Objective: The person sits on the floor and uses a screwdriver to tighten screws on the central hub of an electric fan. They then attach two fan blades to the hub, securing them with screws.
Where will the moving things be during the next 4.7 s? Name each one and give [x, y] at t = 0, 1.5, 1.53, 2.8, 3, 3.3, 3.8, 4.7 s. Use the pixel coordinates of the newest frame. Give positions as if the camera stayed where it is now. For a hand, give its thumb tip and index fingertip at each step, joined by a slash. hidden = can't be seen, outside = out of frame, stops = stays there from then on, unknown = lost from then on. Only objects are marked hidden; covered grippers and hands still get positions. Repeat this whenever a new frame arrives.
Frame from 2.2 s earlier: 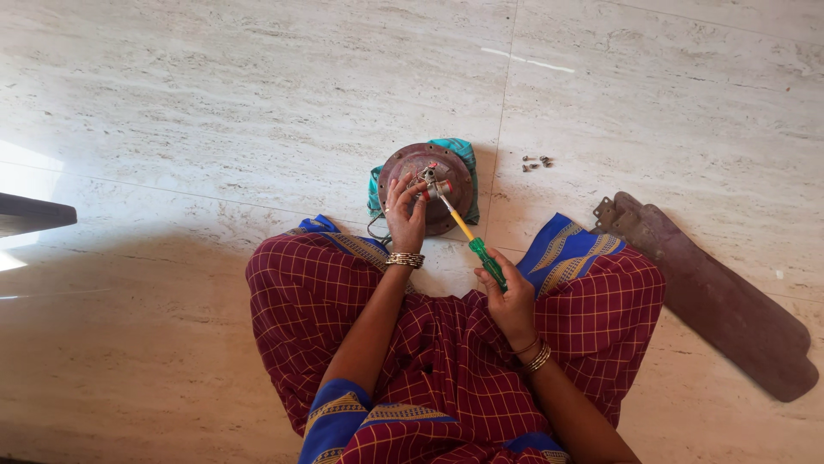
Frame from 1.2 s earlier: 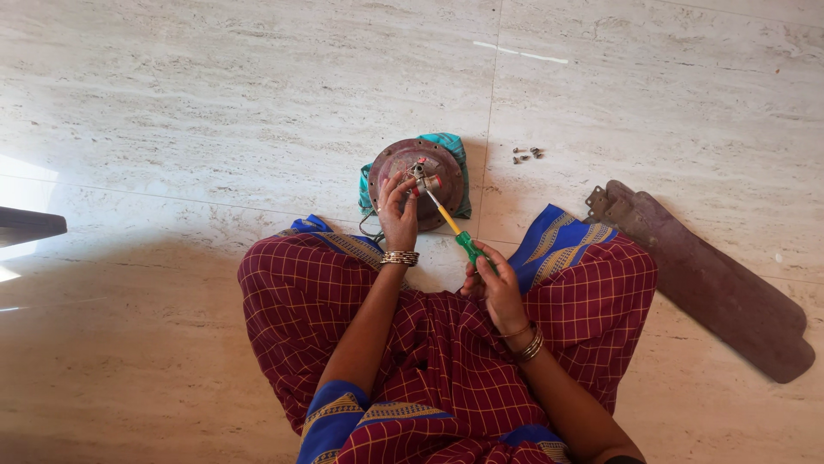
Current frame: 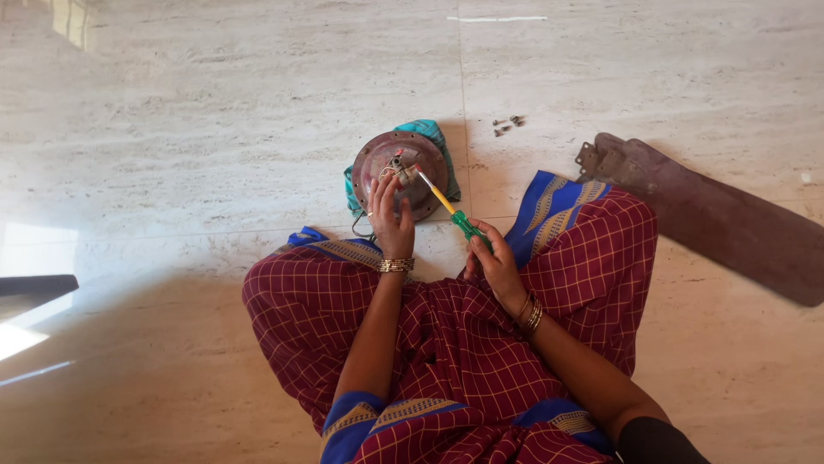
green-handled screwdriver: [455, 214] [376, 224] [376, 225] [345, 212] [337, 219] [339, 231] [347, 223] [356, 233]
maroon fan blade: [725, 206] [725, 206] [725, 206] [668, 86] [527, 77] [287, 90] [214, 209] [212, 254]
left hand: [404, 199]/[396, 177] [364, 218]/[378, 208] [364, 218]/[377, 208] [339, 206]/[351, 200] [338, 208]/[349, 206] [314, 218]/[345, 202] [336, 215]/[342, 196] [331, 215]/[322, 199]
right hand: [473, 238]/[467, 221] [650, 229]/[637, 227] [652, 226]/[638, 224] [673, 134]/[679, 126] [568, 101]/[564, 88] [380, 80]/[373, 71] [276, 146]/[263, 139] [374, 266]/[368, 250]

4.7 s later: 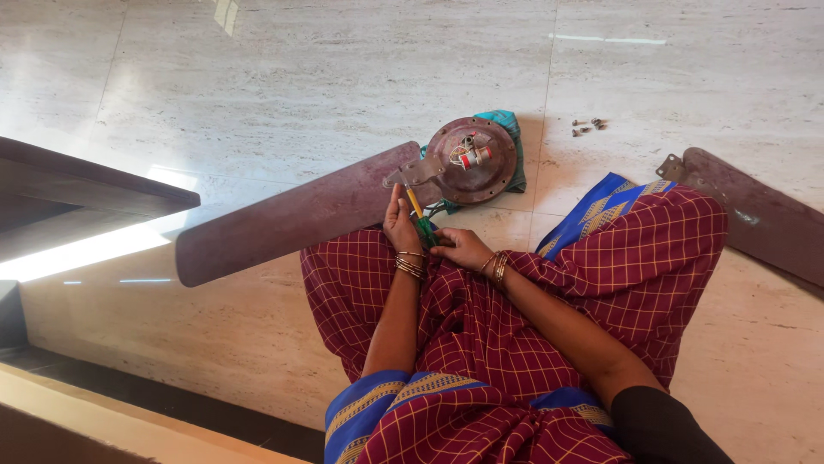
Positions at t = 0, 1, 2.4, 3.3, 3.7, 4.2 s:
green-handled screwdriver: [421, 218] [538, 177] [546, 186] stops
maroon fan blade: [303, 215] [295, 221] [302, 209] [293, 208] [300, 181] [302, 190]
left hand: [401, 199]/[396, 184] [407, 198]/[393, 183] [405, 199]/[396, 187] [386, 201]/[382, 208] [381, 188]/[378, 198] [383, 194]/[368, 199]
right hand: [433, 250]/[430, 235] [534, 208]/[540, 212] [430, 211]/[421, 186] [431, 218]/[424, 187] [430, 218]/[424, 190] [450, 229]/[434, 212]

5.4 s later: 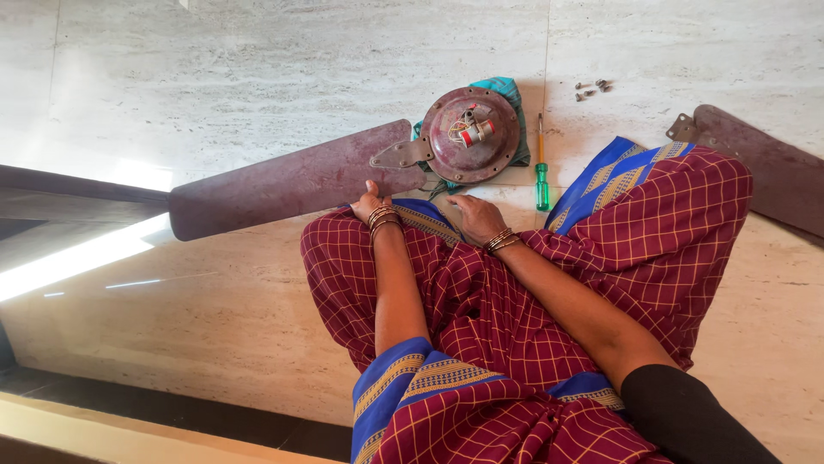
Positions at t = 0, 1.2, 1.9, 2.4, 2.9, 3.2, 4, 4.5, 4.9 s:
small metal screw: [579, 98] [579, 98] [579, 98] [579, 98] [579, 98] [579, 98] [584, 88] [506, 87] [429, 133]
left hand: [370, 181]/[364, 188] [379, 186]/[363, 193] [374, 183]/[357, 191] [374, 183]/[364, 194] [374, 182]/[362, 197] [371, 184]/[355, 197] [376, 178]/[358, 194] [388, 172]/[367, 190] [392, 170]/[369, 187]
right hand: [460, 207]/[451, 199] [429, 189]/[428, 152] [440, 197]/[426, 154] [438, 197]/[424, 156] [439, 198]/[424, 158] [480, 187]/[475, 185] [584, 94]/[584, 92] [513, 85]/[510, 78] [433, 133]/[428, 129]

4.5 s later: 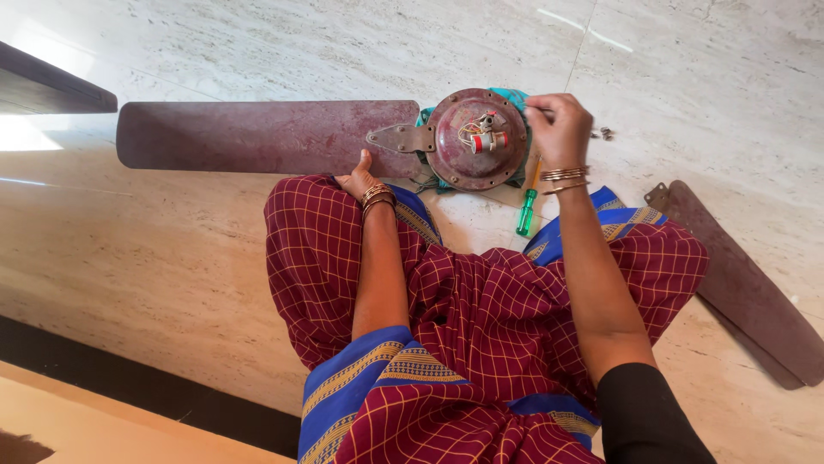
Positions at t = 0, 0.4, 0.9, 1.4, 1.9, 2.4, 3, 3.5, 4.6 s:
small metal screw: [527, 110] [429, 127] stops
left hand: [366, 153]/[335, 165] [372, 152]/[340, 162] [377, 151]/[350, 161] stops
right hand: [531, 110]/[532, 103] [433, 129]/[429, 124] [436, 130]/[435, 124] [438, 128]/[434, 126] [439, 124]/[436, 124] [435, 123]/[444, 126] [425, 129]/[442, 124] [433, 134]/[436, 131] [427, 132]/[440, 131]

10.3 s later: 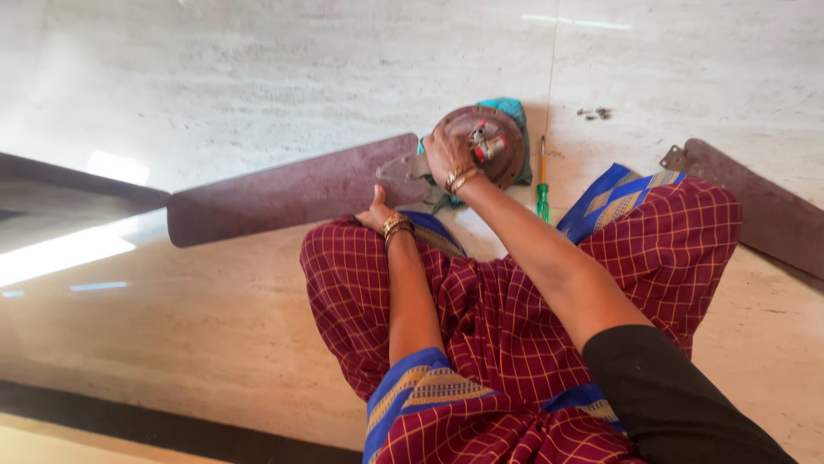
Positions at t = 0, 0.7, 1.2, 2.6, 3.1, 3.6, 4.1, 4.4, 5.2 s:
small metal screw: [590, 117] [590, 117] [597, 107] [505, 180] [435, 162] [431, 164] [432, 163] [435, 162] [440, 163]
left hand: [378, 186]/[359, 196] [371, 188]/[357, 202] [376, 186]/[357, 197] [391, 177]/[365, 183] [396, 178]/[371, 183] stops
right hand: [429, 145]/[433, 142] [571, 153]/[570, 146] [590, 120]/[585, 116] [512, 181]/[509, 172] [445, 159]/[440, 154] [441, 155]/[437, 158] [439, 153]/[438, 155] [442, 153]/[443, 154] [440, 155]/[443, 149]

